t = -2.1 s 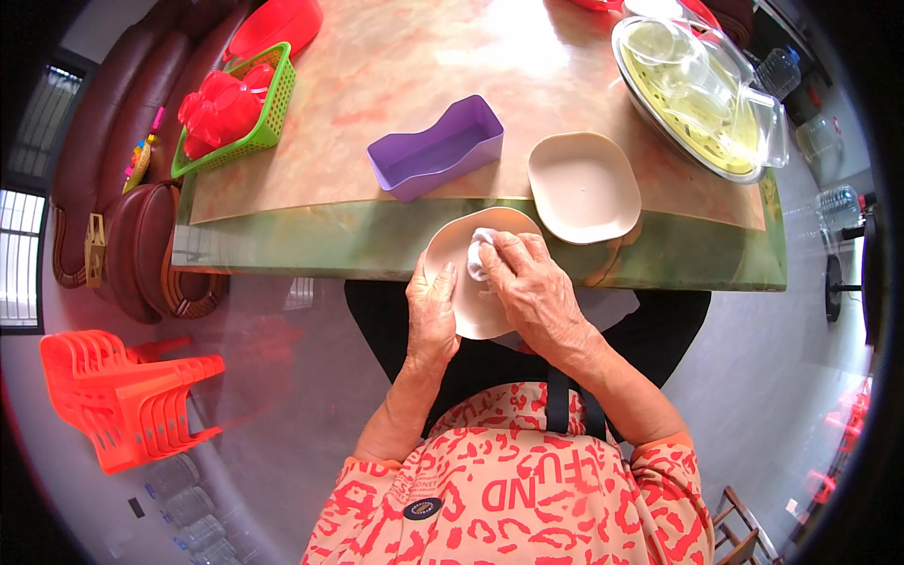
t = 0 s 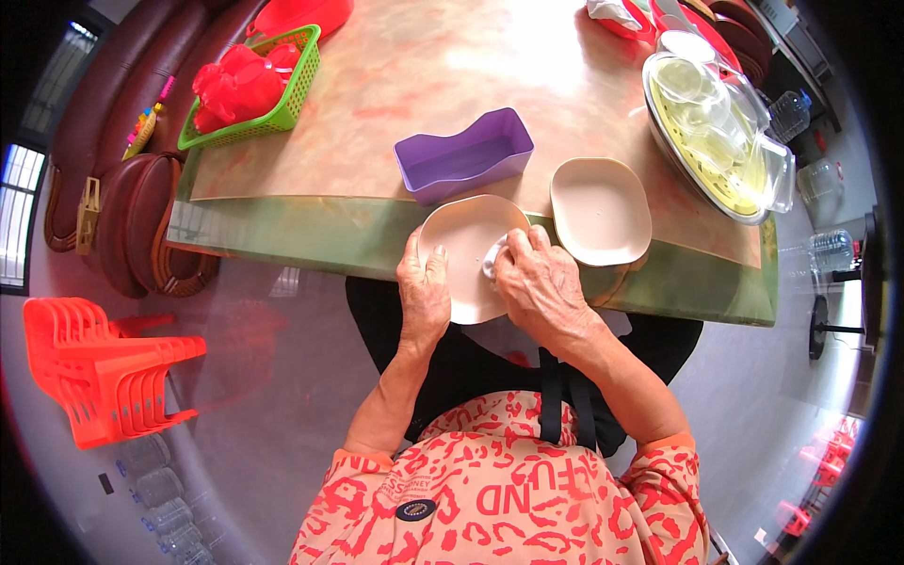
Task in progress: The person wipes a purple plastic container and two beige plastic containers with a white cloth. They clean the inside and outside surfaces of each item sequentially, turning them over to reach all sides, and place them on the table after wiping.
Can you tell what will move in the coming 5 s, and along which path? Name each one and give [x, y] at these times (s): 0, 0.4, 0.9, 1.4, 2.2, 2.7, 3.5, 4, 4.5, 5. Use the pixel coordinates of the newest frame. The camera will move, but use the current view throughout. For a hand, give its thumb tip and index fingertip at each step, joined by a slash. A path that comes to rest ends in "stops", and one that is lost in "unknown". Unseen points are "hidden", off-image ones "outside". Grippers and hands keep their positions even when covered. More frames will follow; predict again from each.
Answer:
beige square plastic dish: [475, 258] [475, 256] [491, 278] [504, 292] [522, 297] [511, 292] [513, 293] [515, 287] [492, 278] [499, 280]
white cloth: [496, 258] [482, 301] [528, 329] [548, 342] [564, 264] [529, 294] [536, 281] [505, 309] [517, 283] [539, 274]
left hand: [440, 247]/[438, 223] [436, 243]/[435, 222] [452, 264]/[447, 232] [521, 351]/[531, 311] [525, 350]/[527, 306] [509, 352]/[505, 320] [519, 349]/[514, 302] [511, 353]/[487, 280] [476, 329]/[462, 266] [480, 326]/[466, 261]
right hand: [511, 277]/[510, 261] [495, 322]/[495, 303] [538, 337]/[531, 318] [570, 345]/[566, 318] [551, 277]/[554, 248] [518, 315]/[522, 284] [528, 308]/[528, 269] [506, 331]/[507, 292] [514, 319]/[534, 262] [548, 281]/[556, 239]

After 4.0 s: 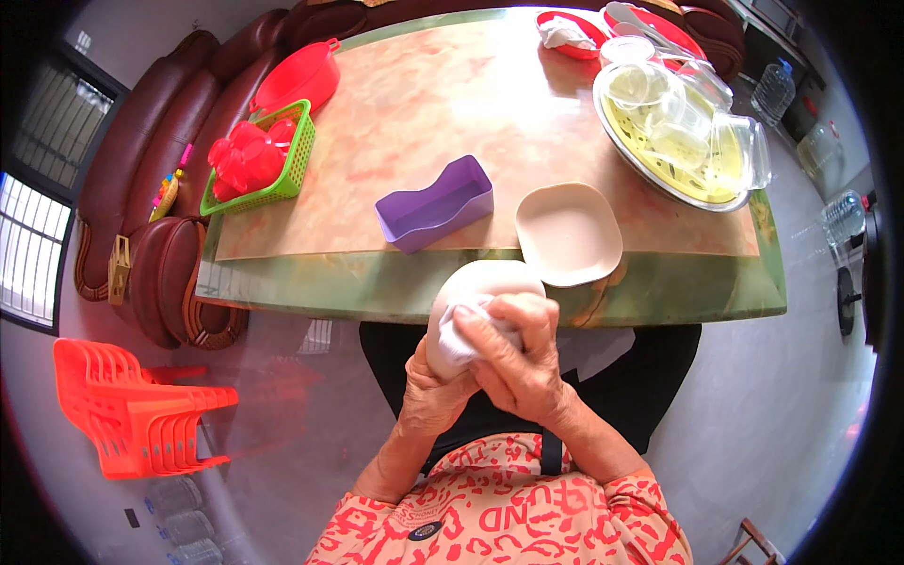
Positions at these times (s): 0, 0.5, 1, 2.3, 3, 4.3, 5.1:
beige square plastic dish: [483, 314] [462, 308] [468, 309] [474, 337] [475, 331] [473, 342] [457, 314]
white cloth: [466, 332] [481, 309] [505, 299] [479, 320] [482, 315] [538, 325] [513, 340]
left hand: [484, 373]/[458, 310] [449, 353]/[438, 301] [451, 351]/[439, 296] [492, 374]/[486, 325] [492, 379]/[487, 330] [464, 387]/[455, 332] [437, 353]/[436, 298]
right hand: [474, 353]/[462, 316] [485, 343]/[491, 289] [515, 306]/[514, 266] [487, 329]/[476, 298] [484, 352]/[468, 320] [541, 310]/[526, 285] [517, 355]/[518, 314]

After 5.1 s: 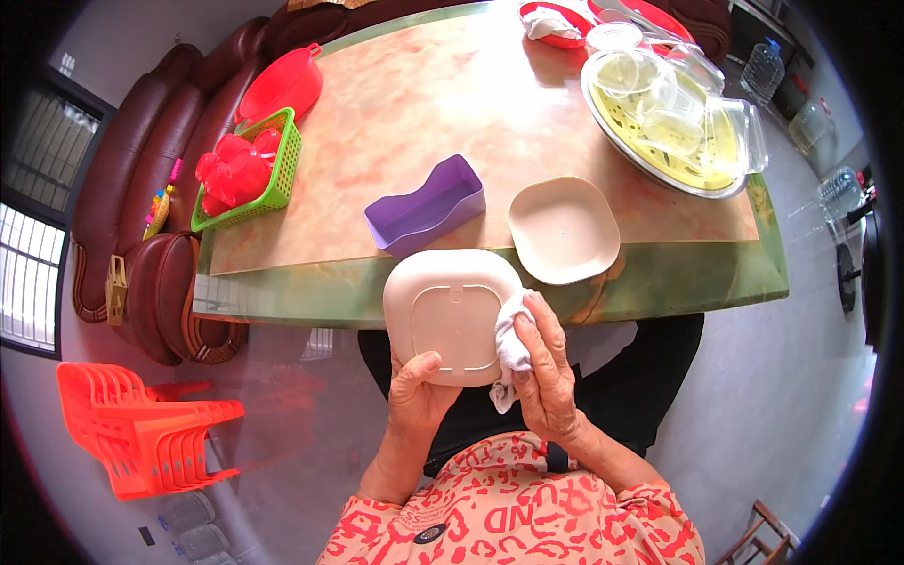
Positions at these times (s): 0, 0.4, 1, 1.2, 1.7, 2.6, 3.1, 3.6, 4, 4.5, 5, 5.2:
beige square plastic dish: [453, 318] [460, 323] [469, 328] [467, 329] [476, 328] [487, 334] [479, 333] [473, 315] [475, 321] [446, 323] [454, 325] [464, 332]
white cloth: [511, 343] [488, 314] [481, 317] [466, 319] [449, 368] [433, 346] [498, 288] [457, 337] [495, 353] [524, 308] [516, 296] [500, 301]
left hand: [435, 359]/[431, 303] [450, 357]/[445, 298] [460, 352]/[455, 295] [418, 334]/[453, 292] [401, 327]/[461, 311] [384, 340]/[457, 326] [422, 335]/[457, 299] [406, 322]/[455, 295] [399, 310]/[452, 291] [439, 369]/[416, 313] [430, 349]/[419, 313] [444, 352]/[426, 305]
right hand: [516, 358]/[516, 316] [502, 326]/[488, 286] [488, 310]/[478, 272] [471, 322]/[460, 277] [469, 410]/[438, 385] [453, 388]/[426, 361] [501, 299]/[500, 261] [475, 375]/[454, 346] [502, 356]/[490, 344] [516, 300]/[509, 277] [524, 326]/[521, 274] [514, 329]/[498, 300]

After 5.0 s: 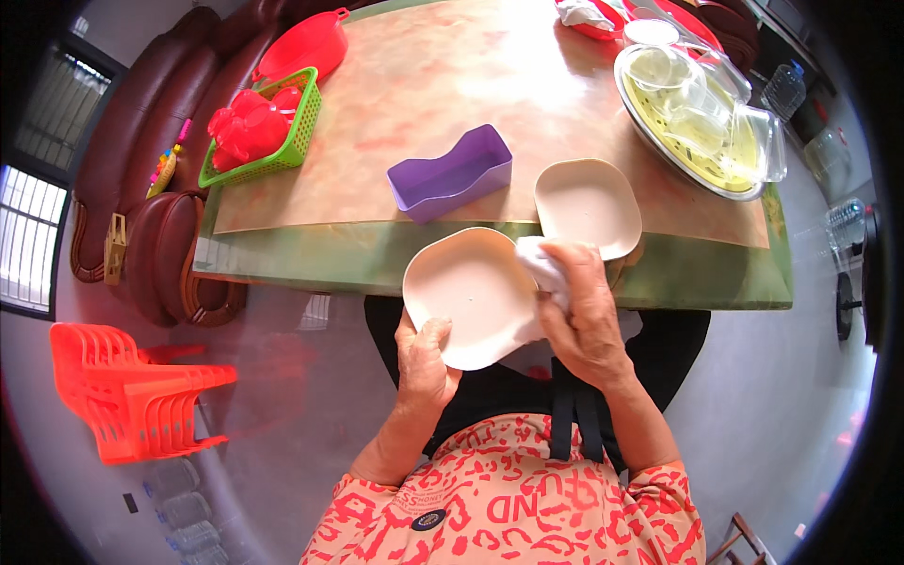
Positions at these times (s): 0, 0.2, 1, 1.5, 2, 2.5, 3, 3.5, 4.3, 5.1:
beige square plastic dish: [470, 297] [481, 304] [510, 309] [491, 308] [502, 306] [479, 302] [488, 305] [509, 334] [506, 331] [490, 337]
white cloth: [541, 271] [522, 275] [460, 300] [517, 283] [456, 284] [503, 298] [488, 354] [494, 279] [532, 262] [483, 290]
left hand: [444, 320]/[435, 282] [460, 323]/[443, 274] [432, 305]/[472, 284] [445, 298]/[456, 272] [427, 295]/[460, 275] [448, 304]/[441, 271] [452, 306]/[442, 269] [483, 324]/[481, 277] [475, 325]/[472, 272] [478, 320]/[481, 291]
right hand: [545, 302]/[548, 249] [533, 306]/[521, 273] [473, 345]/[456, 305] [524, 301]/[533, 263] [475, 328]/[457, 293] [519, 335]/[501, 307] [515, 374]/[495, 357] [514, 308]/[499, 274] [533, 273]/[540, 242] [501, 298]/[499, 268]

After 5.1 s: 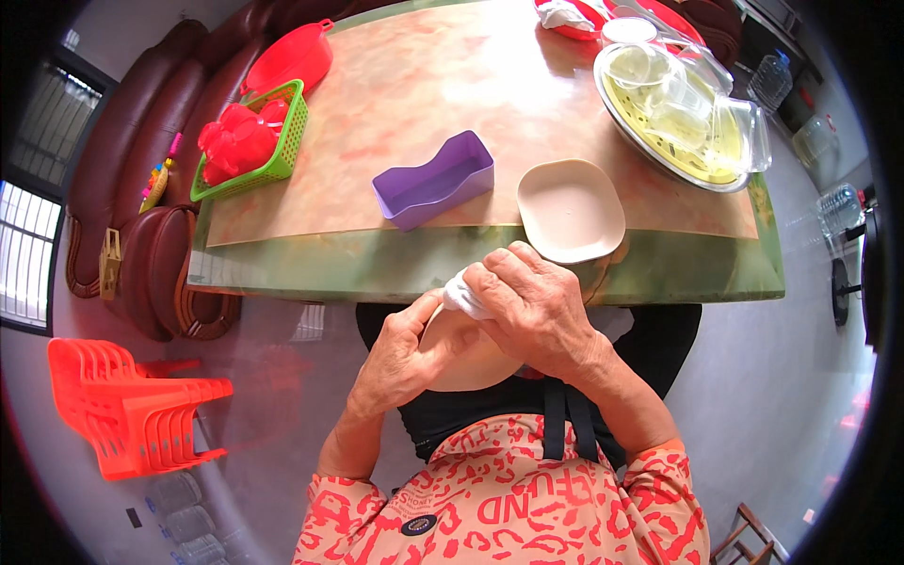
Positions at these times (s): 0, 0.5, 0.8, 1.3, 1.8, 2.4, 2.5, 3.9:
beige square plastic dish: [476, 339] [478, 335] [483, 332] [469, 304] [444, 280] [466, 277] [466, 277] [406, 249]
white cloth: [466, 294] [534, 297] [503, 270] [531, 289] [513, 322] [490, 302] [487, 307] [506, 341]
left hand: [463, 323]/[466, 295] [450, 301]/[462, 292] [453, 304]/[462, 284] [431, 288]/[438, 271] [390, 276]/[402, 265] [415, 282]/[420, 265] [416, 283]/[421, 265] [358, 251]/[352, 234]
right hand: [485, 300]/[480, 271] [533, 294]/[538, 264] [511, 283]/[511, 248] [522, 284]/[536, 269] [513, 320]/[523, 308] [507, 320]/[510, 285] [504, 324]/[506, 290] [524, 355]/[508, 330]

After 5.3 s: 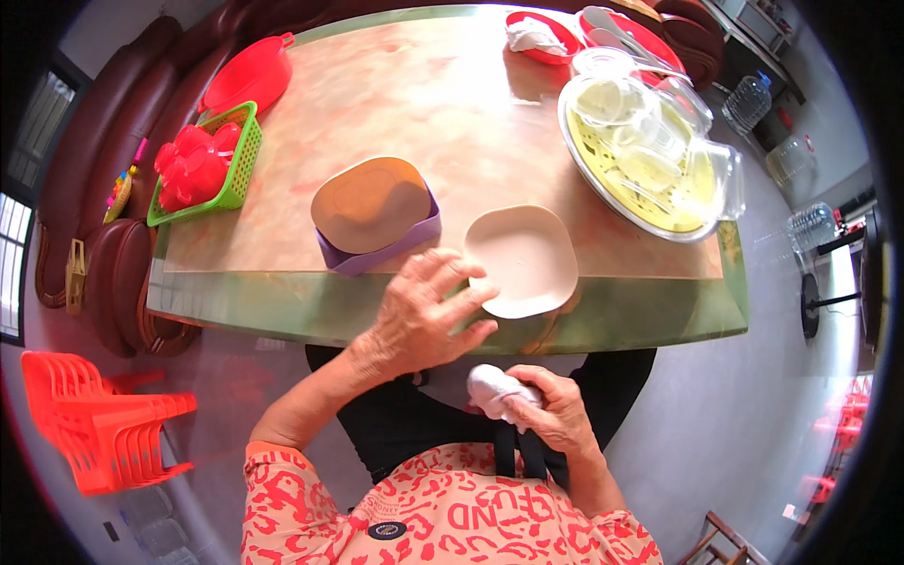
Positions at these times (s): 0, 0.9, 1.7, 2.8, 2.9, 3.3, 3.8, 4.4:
white cloth: [496, 391] [587, 335] [578, 348] [547, 382] [521, 381] [490, 374] [451, 386] [450, 359]
beige square plastic dish: [520, 261] [521, 274] [534, 269] [464, 371] [469, 372] [480, 375] [491, 386] [490, 387]
left hand: [483, 319]/[495, 290] [487, 329]/[489, 320] [502, 316]/[512, 309] [447, 393]/[448, 361] [456, 391]/[455, 360] [462, 404]/[464, 364] [464, 411]/[450, 343] [465, 422]/[439, 342]
right hand: [507, 408]/[505, 379] [578, 327]/[594, 304] [571, 331]/[578, 320] [549, 375]/[589, 325] [509, 376]/[540, 347] [493, 391]/[488, 365] [457, 399]/[454, 377] [456, 376]/[455, 349]

